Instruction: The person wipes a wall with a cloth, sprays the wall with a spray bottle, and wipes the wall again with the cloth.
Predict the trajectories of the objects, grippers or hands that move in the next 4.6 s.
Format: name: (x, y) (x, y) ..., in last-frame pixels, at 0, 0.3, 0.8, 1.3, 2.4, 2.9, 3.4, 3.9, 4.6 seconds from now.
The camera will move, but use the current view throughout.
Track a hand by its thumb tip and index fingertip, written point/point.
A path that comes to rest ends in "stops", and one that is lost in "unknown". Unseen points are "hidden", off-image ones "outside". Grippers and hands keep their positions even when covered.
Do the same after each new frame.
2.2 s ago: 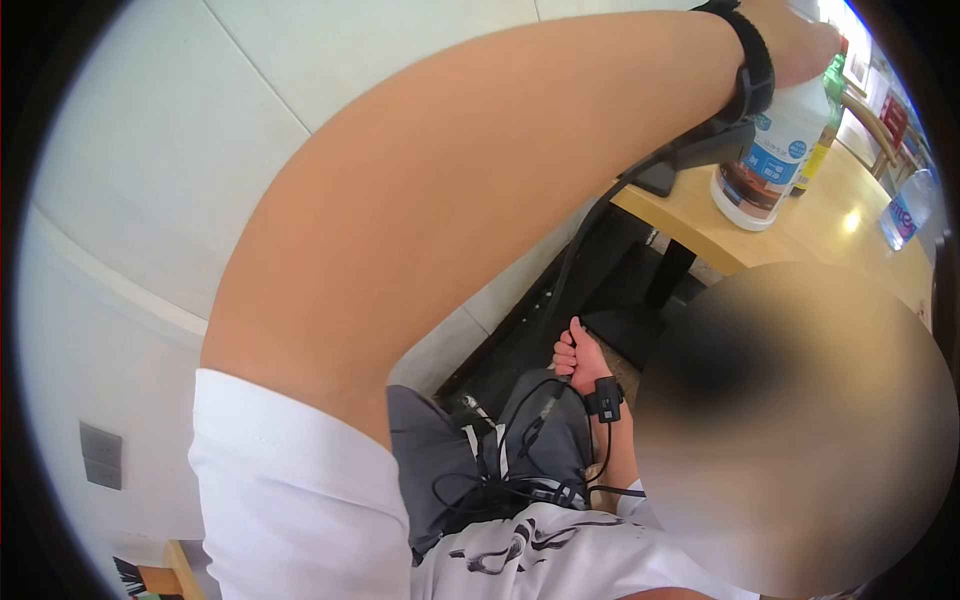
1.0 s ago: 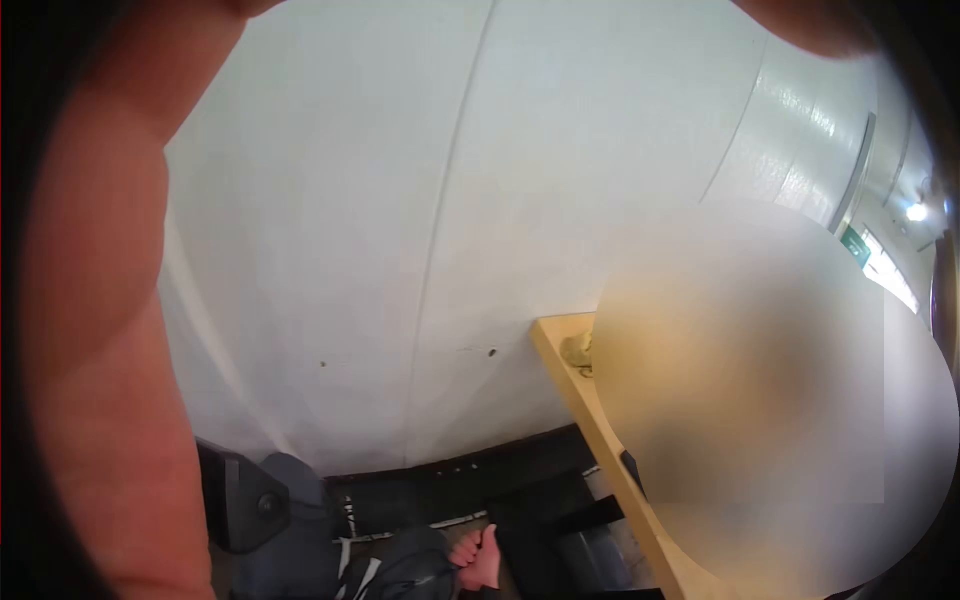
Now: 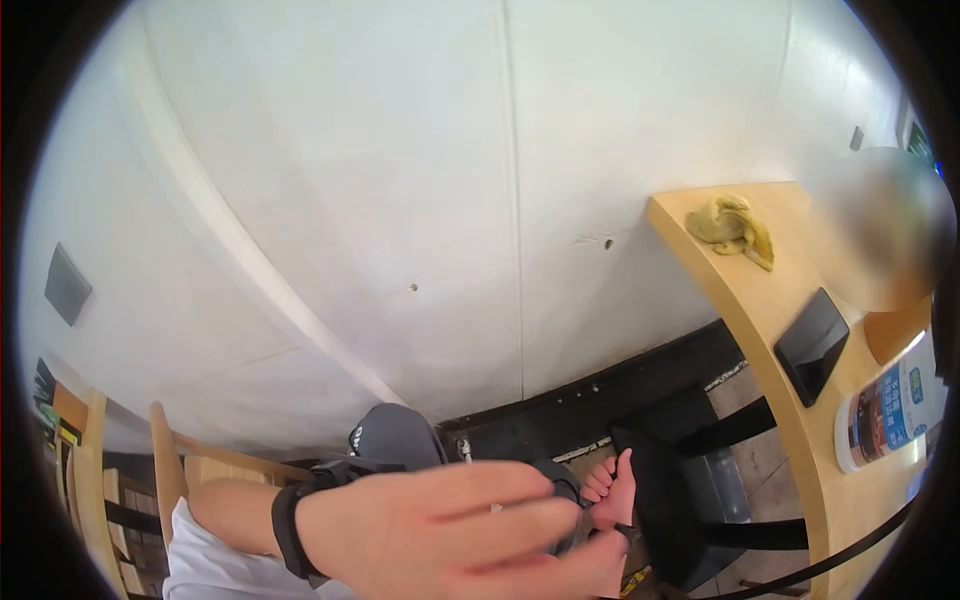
white spray bottle: (894, 408) (894, 408) (894, 408) (904, 385) (537, 427) (535, 430) (536, 434) (542, 435) (535, 440)
left hand: (585, 550)/(626, 525) (669, 560)/outside unknown
right hand: (632, 448)/(613, 472) (626, 447)/(609, 469) (630, 445)/(611, 467) (635, 445)/(617, 466) (611, 442)/(597, 465) (604, 445)/(590, 466) (607, 445)/(592, 467) (613, 444)/(596, 467) unknown

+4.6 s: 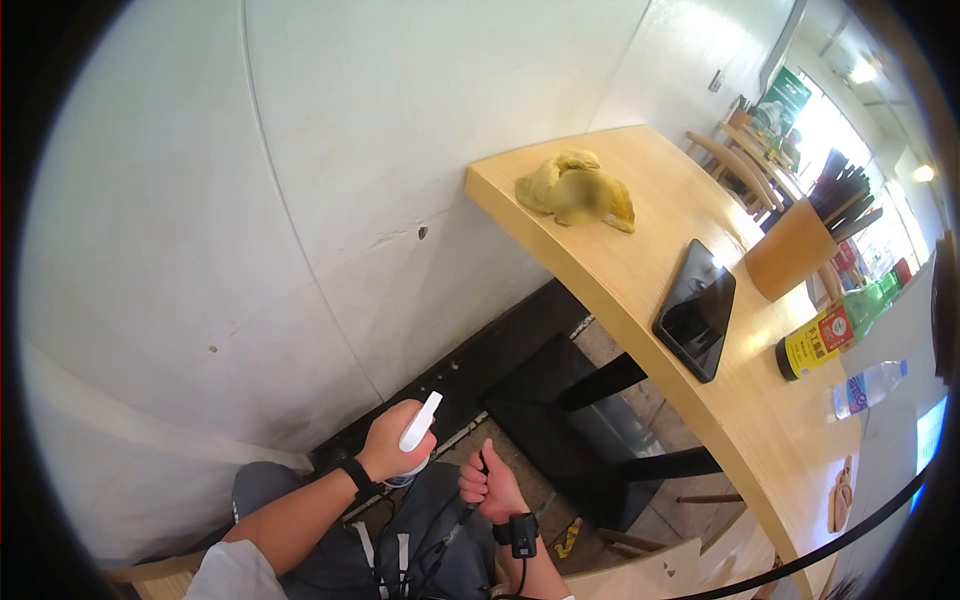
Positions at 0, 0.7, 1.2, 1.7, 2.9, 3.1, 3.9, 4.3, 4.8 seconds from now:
white spray bottle: (410, 449) (409, 451) (405, 451) (405, 441) (398, 462) (400, 459) (396, 457) stops
left hand: (428, 436)/(422, 425) (429, 436)/(423, 426) (422, 428)/(416, 420) (421, 428)/(414, 417) (423, 435)/(411, 424) (418, 432)/(408, 422) (415, 429)/(402, 418) (419, 436)/(408, 425) (414, 438)/(400, 427)

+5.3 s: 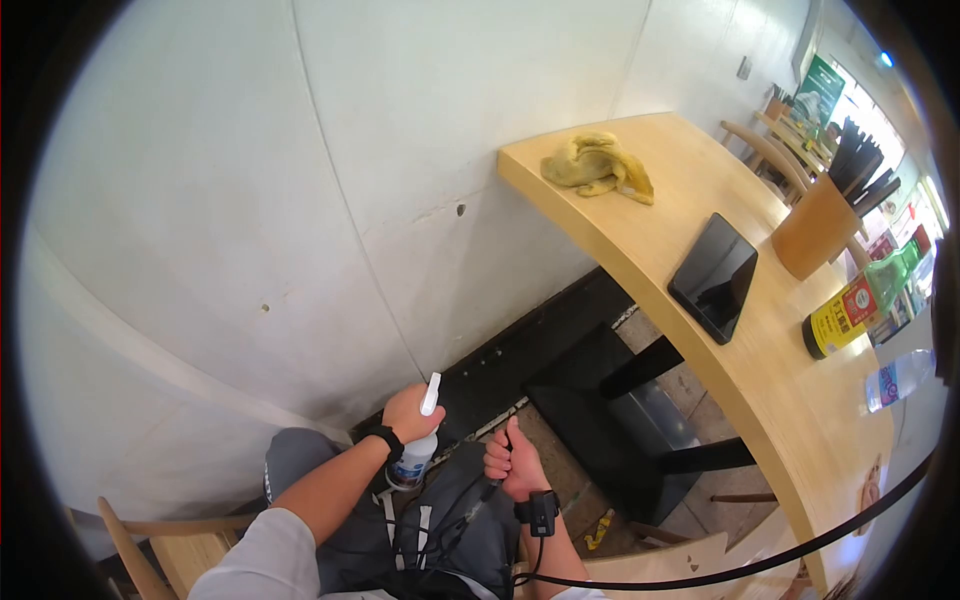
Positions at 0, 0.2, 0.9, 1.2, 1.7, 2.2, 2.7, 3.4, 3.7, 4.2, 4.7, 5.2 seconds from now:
white spray bottle: (418, 444) (420, 447) (420, 409) (417, 400) (406, 408) (851, 307) (843, 320) (830, 345) stops
yellow cloth: (597, 165) (597, 165) (597, 165) (597, 165) (597, 165) hidden hidden (626, 177) (600, 186) (491, 250) (427, 374) (500, 299)
left hand: (440, 411)/(429, 402) (437, 412)/(426, 404) (442, 386)/(434, 369) (444, 365)/(438, 354) (426, 387)/(430, 369) unknown

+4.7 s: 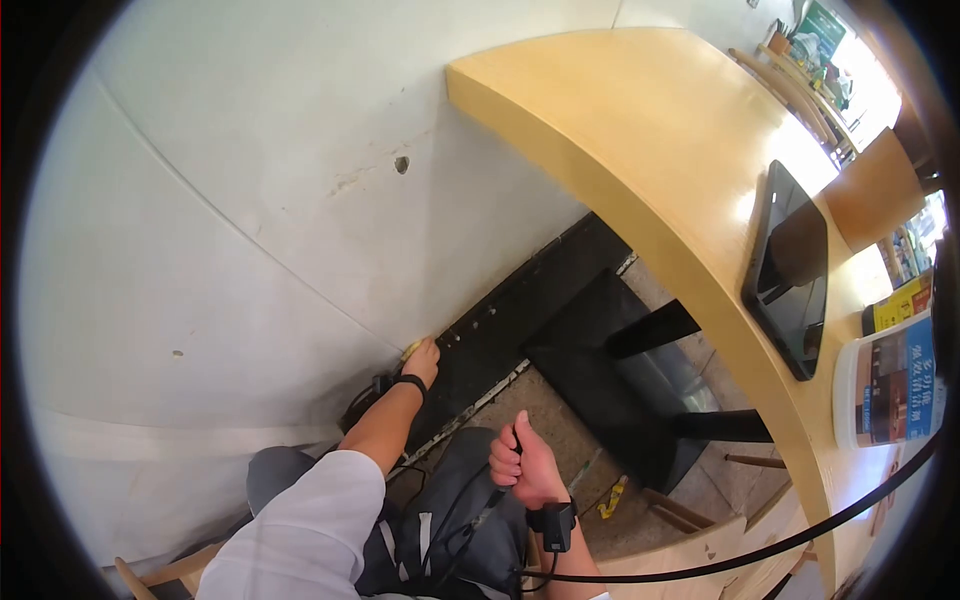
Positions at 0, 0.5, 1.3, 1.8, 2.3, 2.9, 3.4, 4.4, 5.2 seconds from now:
yellow cloth: (413, 348) (486, 256) (480, 267) (432, 321) (409, 348) (431, 322) (459, 298) (438, 355) (379, 230)
left hand: (429, 366)/(430, 352) (495, 288)/(498, 268) (491, 294)/(491, 280) (445, 346)/(445, 334) (421, 370)/(421, 357) (445, 343)/(447, 326) (462, 322)/(463, 310) (425, 357)/(430, 338) (383, 250)/(397, 201)

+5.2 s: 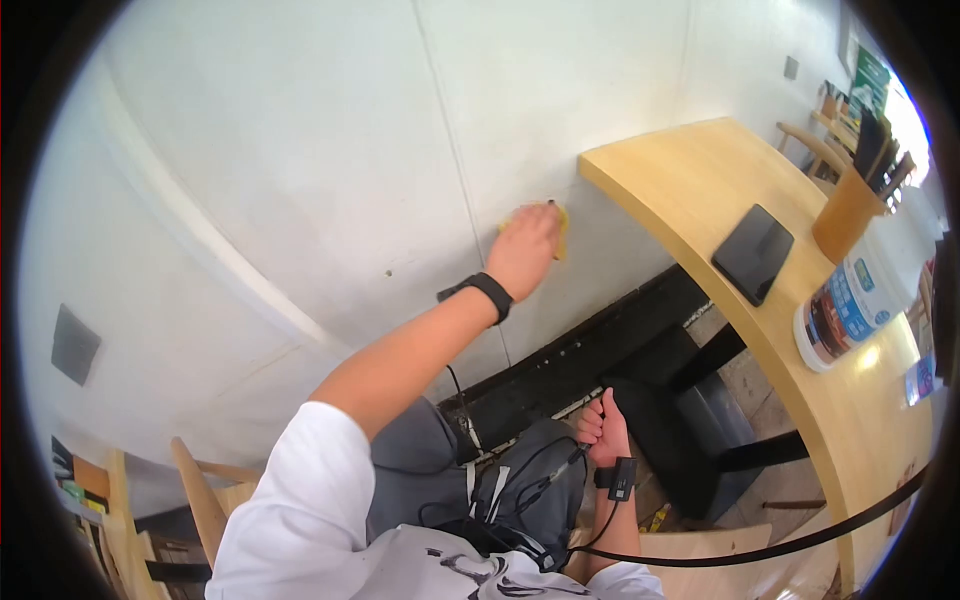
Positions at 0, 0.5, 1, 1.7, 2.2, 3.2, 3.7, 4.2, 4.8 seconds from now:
yellow cloth: (549, 231) (515, 277) (453, 286) (402, 240) (430, 263) (172, 125) (222, 210) (119, 74) (276, 229)
left hand: (543, 246)/(553, 222) (510, 289)/(518, 270) (433, 306)/(456, 276) (382, 270)/(392, 232) (402, 288)/(417, 248) (164, 172)/(173, 107) (216, 239)/(220, 200) (112, 115)/(117, 63) (271, 242)/(283, 213)

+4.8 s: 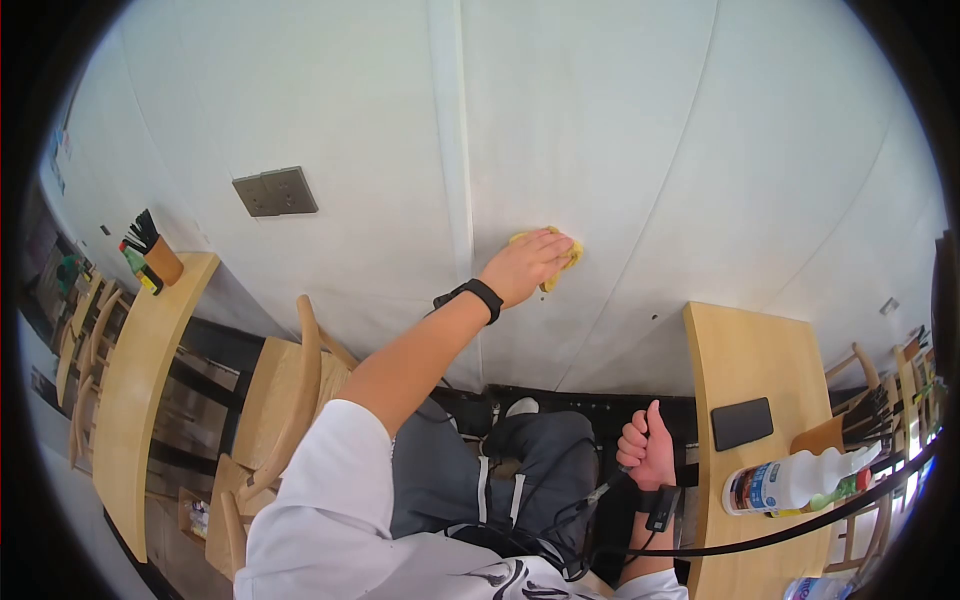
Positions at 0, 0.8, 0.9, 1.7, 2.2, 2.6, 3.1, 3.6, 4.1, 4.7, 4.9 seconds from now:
yellow cloth: (558, 256) (560, 226) (577, 150) (657, 125) (650, 156) (586, 30) (535, 19) (533, 65) (525, 122) (508, 237) (512, 241)
left hand: (550, 261)/(568, 251) (533, 224)/(567, 210) (542, 157)/(578, 133) (633, 117)/(669, 112) (637, 156)/(661, 151) (566, 38)/(589, 19) (513, 22)/(529, 8) (499, 69)/(509, 69) (495, 128)/(505, 128) (489, 235)/(488, 239) (497, 236)/(503, 235)
right hand: (658, 400)/(646, 430) (670, 406)/(655, 437) (668, 407)/(655, 437) (674, 412)/(660, 442) (666, 409)/(651, 439) (660, 408)/(647, 440) (656, 405)/(644, 437) (649, 404)/(638, 433) (649, 402)/(638, 431) (656, 407)/(643, 436) (659, 404)/(647, 433)

